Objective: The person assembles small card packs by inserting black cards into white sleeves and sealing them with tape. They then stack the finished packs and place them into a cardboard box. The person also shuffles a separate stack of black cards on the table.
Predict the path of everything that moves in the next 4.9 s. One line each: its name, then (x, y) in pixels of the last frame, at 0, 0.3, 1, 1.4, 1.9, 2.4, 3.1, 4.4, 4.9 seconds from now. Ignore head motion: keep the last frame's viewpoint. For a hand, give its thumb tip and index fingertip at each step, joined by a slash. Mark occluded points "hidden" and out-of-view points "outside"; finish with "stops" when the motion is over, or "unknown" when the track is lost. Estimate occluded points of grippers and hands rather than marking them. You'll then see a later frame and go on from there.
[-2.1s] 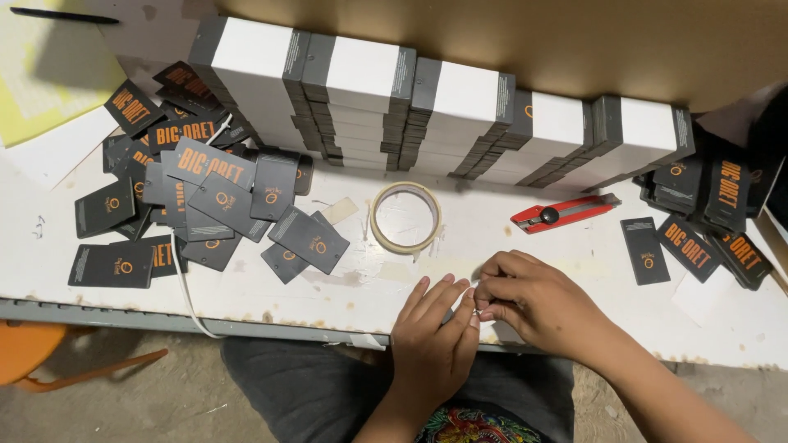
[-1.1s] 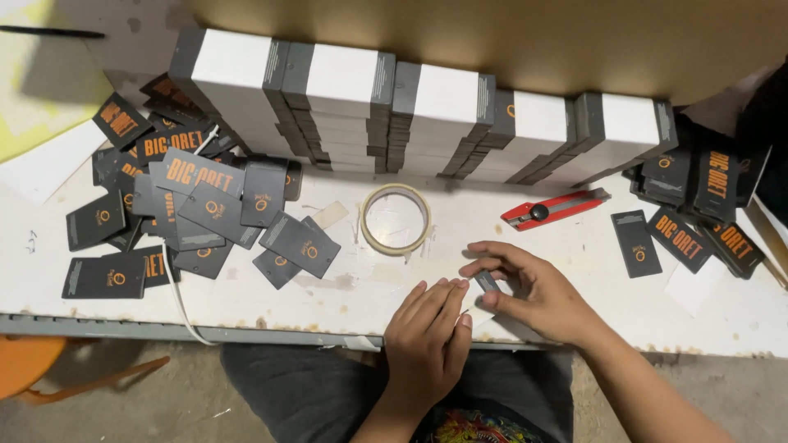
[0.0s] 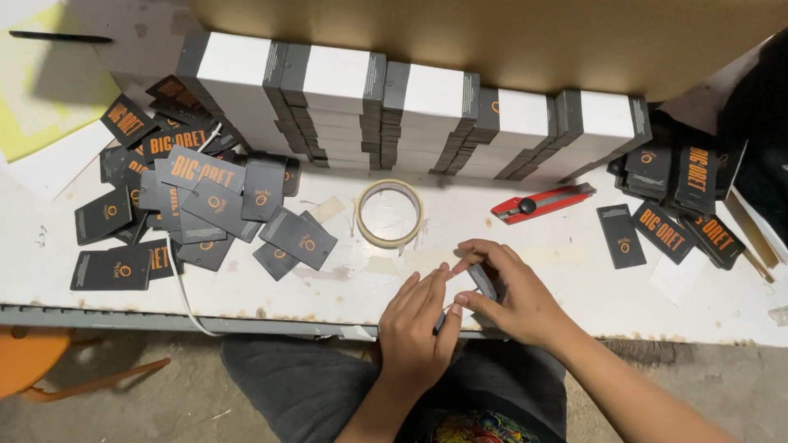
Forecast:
black card pack in white sleeve: (463, 295) (465, 298) (371, 287) (342, 279) (357, 274) (356, 274) (357, 275) (416, 285) (450, 271)
small piece of tape: hidden hidden hidden hidden hidden hidden (405, 264) (530, 279) (483, 285)
left hand: (452, 305)/(449, 270) (459, 311)/(451, 271) (390, 302)/(335, 271) (361, 295)/(308, 265) (374, 285)/(332, 261) (372, 282)/(330, 262) (374, 286)/(333, 263) (461, 365)/(393, 293) (489, 301)/(416, 246)
right hand: (456, 296)/(458, 249) (522, 256)/(503, 238) (582, 275)/(579, 258) (458, 282)/(460, 280) (410, 275)/(403, 275) (426, 266)/(419, 275) (410, 272)/(408, 274) (546, 284)/(540, 282) (491, 285)/(499, 289)

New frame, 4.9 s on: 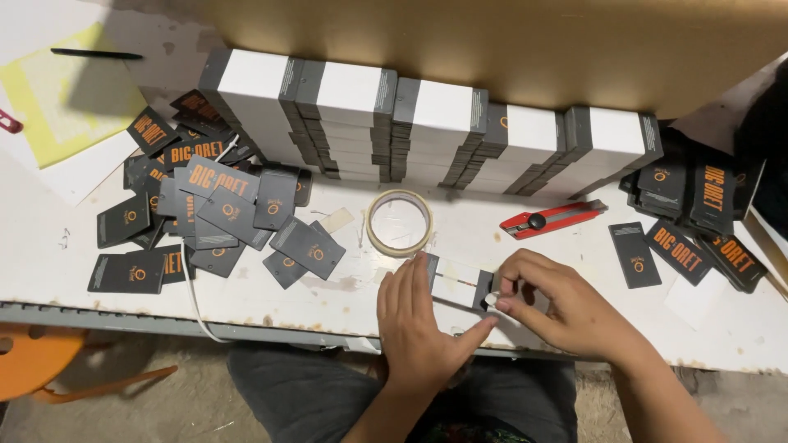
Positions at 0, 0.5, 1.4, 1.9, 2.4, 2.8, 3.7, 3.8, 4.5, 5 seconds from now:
black card pack in white sleeve: (458, 284) (451, 284) (449, 284) (452, 284) (456, 282) (454, 284) (460, 307) (467, 306) (467, 310) (467, 314)
small piece of tape: (491, 299) (465, 288) (464, 289) (466, 285) (468, 279) (461, 278) hidden hidden hidden hidden
left hand: (497, 315)/(425, 257) (488, 312)/(433, 262) (475, 306)/(460, 288) (468, 305)/(461, 289) (470, 309)/(469, 300) (462, 312)/(465, 302) (471, 319)/(431, 256) (474, 343)/(444, 267) (470, 323)/(460, 294) (478, 340)/(452, 284)
right hand: (499, 299)/(508, 304) (470, 284)/(480, 289) (468, 287)/(479, 290) (468, 290)/(480, 267) (473, 270)/(473, 271) (462, 270)/(470, 276) (458, 323)/(462, 296) (468, 325)/(481, 287) (481, 328)/(466, 267) (486, 327)/(469, 284)

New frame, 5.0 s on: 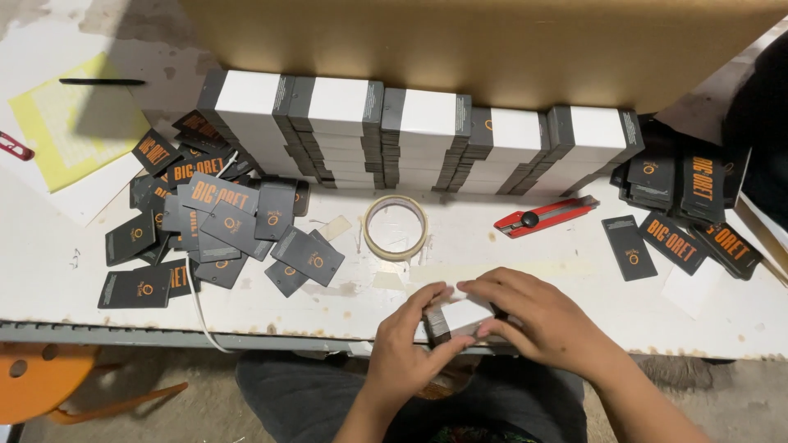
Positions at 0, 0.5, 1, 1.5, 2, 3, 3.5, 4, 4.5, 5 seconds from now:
black card pack in white sleeve: (461, 316) (473, 304) (516, 116) (516, 115) (515, 117) (520, 123) (531, 100) (529, 115) (530, 116) (521, 122)
left hand: (473, 342)/(445, 288) (443, 318)/(419, 261) (447, 319)/(432, 279) (453, 315)/(437, 278) (452, 312)/(438, 281) stops
right hand: (479, 328)/(461, 287) (473, 330)/(463, 279) (521, 130)/(518, 117) (515, 157)/(540, 108) (507, 153)/(513, 116) (531, 140)/(545, 114) (537, 108)/(550, 87) (542, 121)/(552, 96) (550, 118)/(559, 100) (530, 137)/(547, 114)

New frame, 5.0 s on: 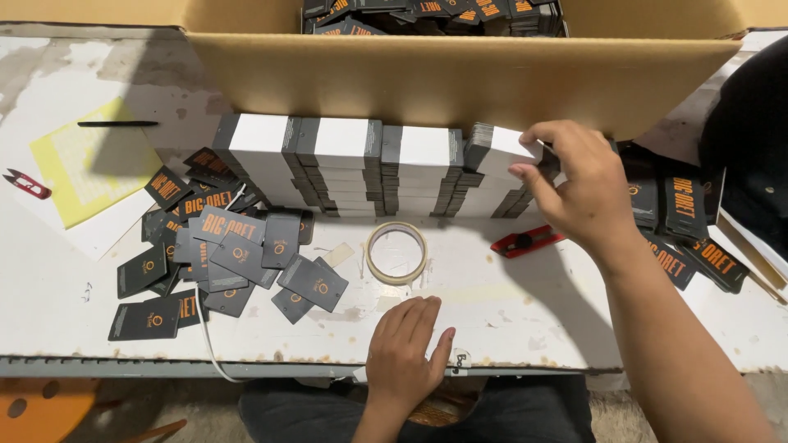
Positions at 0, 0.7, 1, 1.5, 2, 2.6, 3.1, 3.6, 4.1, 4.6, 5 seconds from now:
left hand: (451, 327)/(439, 302) (451, 328)/(439, 303) (451, 327)/(441, 301) (453, 328)/(443, 302) (452, 327)/(442, 301) (468, 310)/(452, 281) (503, 170)/(524, 146) (486, 148)/(504, 119) (478, 137)/(489, 124) (474, 157)/(476, 149) (549, 213)/(550, 164)
right hand: (515, 165)/(529, 144) (486, 170)/(491, 152) (430, 239)/(437, 173) (451, 203)/(478, 156) (454, 177)/(484, 132) (478, 187)/(493, 126) (595, 178)/(615, 154) (542, 168)/(545, 125) (529, 150)/(522, 135) (578, 168)/(563, 113) (655, 283)/(647, 286)

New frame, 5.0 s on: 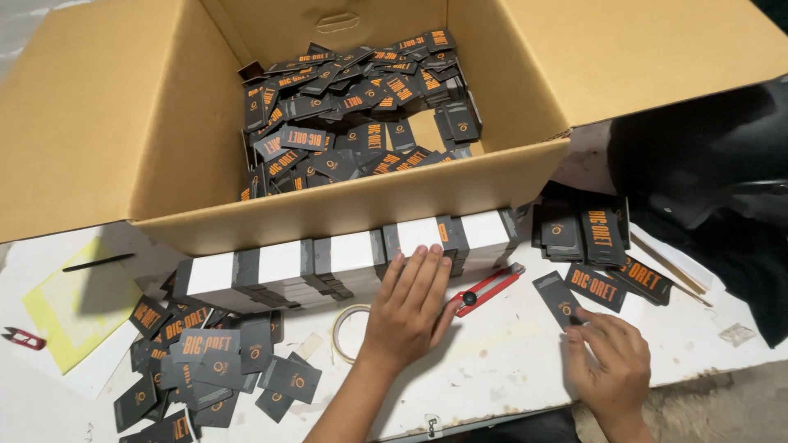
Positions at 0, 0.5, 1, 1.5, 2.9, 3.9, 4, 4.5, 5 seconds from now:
stack of black cards: (601, 234) (609, 226) (595, 230) (614, 225) (470, 377) (464, 388) (463, 387) (461, 386) (446, 416)
left hand: (460, 299)/(449, 261) (475, 385)/(468, 366) (453, 386)/(444, 367) (446, 387)/(441, 369) (438, 375)/(449, 355) (445, 394)/(451, 372) (449, 390)/(451, 371) (426, 373)/(442, 367) (458, 431)/(476, 423)
right hand: (575, 328)/(571, 331) (580, 241)/(611, 230) (577, 257)/(600, 240) (601, 249)/(624, 241) (478, 380)/(468, 358) (477, 388)/(464, 370) (475, 384)/(462, 369) (461, 394)/(457, 373) (466, 412)/(436, 383)

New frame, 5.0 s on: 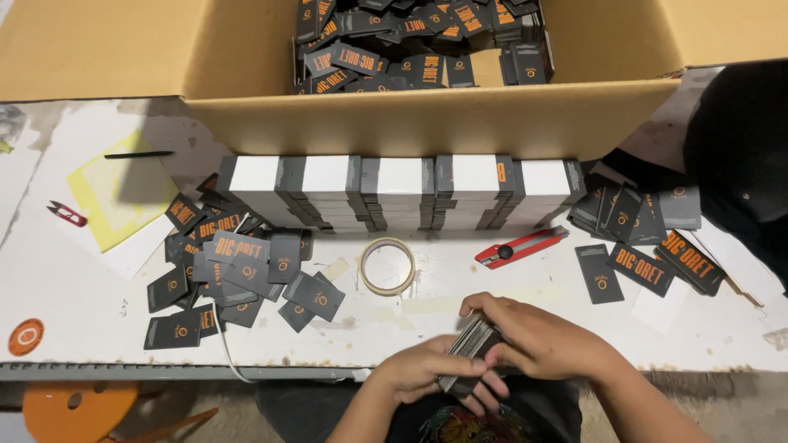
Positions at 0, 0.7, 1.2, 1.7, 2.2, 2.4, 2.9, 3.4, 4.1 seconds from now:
stack of black cards: (469, 353) (452, 339) (434, 325) (433, 324) (417, 316) (401, 306) (399, 309) (384, 308) (388, 310)
small bunch of black cards: hidden hidden hidden hidden hidden (465, 266) (449, 284) (468, 294) (428, 315)
left hand: (483, 367)/(499, 365) (483, 371)/(479, 345) (441, 320)/(435, 290) (443, 334)/(439, 299) (427, 319)/(421, 295) (409, 310)/(403, 287) (412, 305)/(414, 287) (402, 306)/(396, 289) (410, 309)/(405, 294)
right hand: (493, 352)/(467, 320) (459, 367)/(438, 301) (433, 364)/(413, 298) (435, 362)/(420, 297) (429, 317)/(419, 288) (461, 266)/(455, 253) (440, 296)/(433, 284) (459, 297)/(458, 293) (441, 346)/(415, 318)

